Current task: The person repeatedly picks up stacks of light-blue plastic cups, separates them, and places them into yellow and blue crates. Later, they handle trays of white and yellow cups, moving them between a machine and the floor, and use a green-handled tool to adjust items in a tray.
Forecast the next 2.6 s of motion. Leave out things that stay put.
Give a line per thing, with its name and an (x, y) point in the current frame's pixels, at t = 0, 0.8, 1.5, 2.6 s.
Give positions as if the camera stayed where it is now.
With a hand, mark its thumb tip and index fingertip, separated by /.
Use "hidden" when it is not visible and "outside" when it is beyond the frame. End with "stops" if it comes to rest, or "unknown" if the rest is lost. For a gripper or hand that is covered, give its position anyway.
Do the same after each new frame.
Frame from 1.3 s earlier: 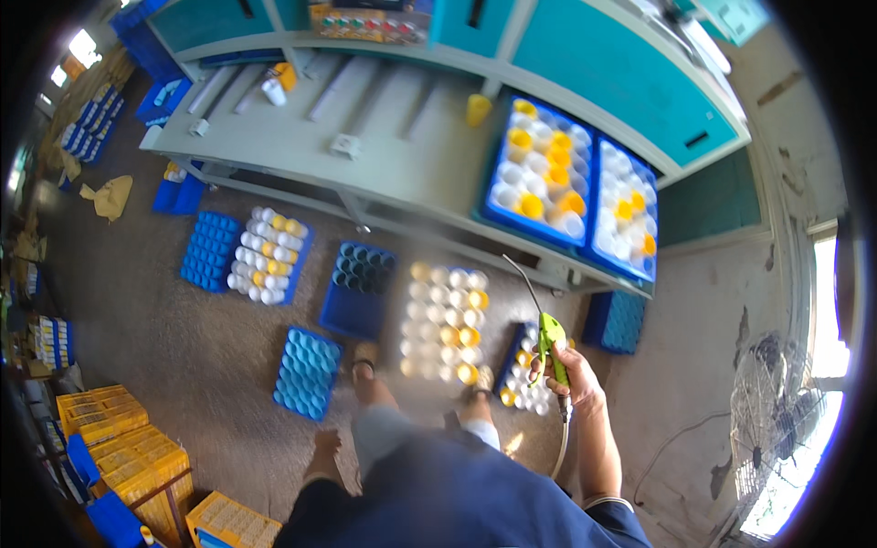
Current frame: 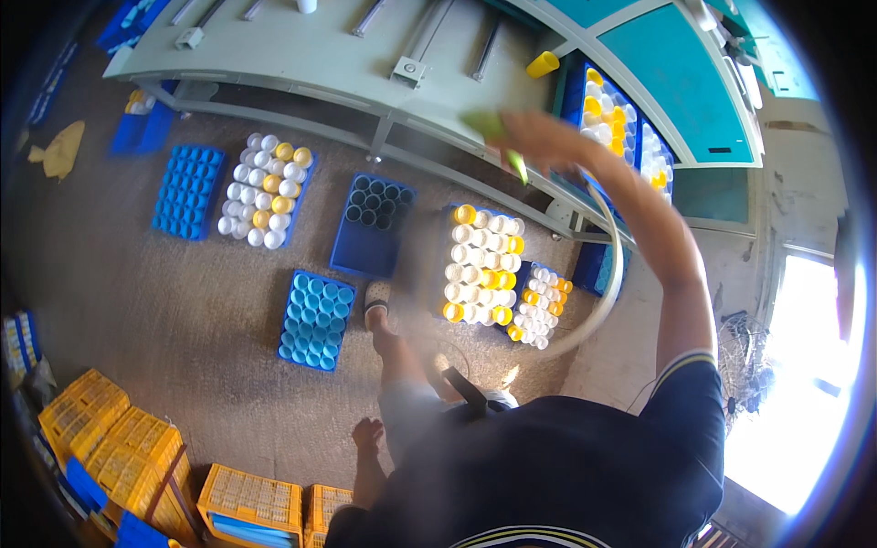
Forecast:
green air blow gun with hose: (496, 134) (307, 468) (268, 542) hidden
left hand: (365, 418)/(368, 418) (379, 444)/(384, 444) (300, 540)/(306, 537) unknown
right hand: (490, 143)/(501, 139) (493, 448)/(496, 439) (294, 373)/(299, 372) (125, 328)/(131, 326)

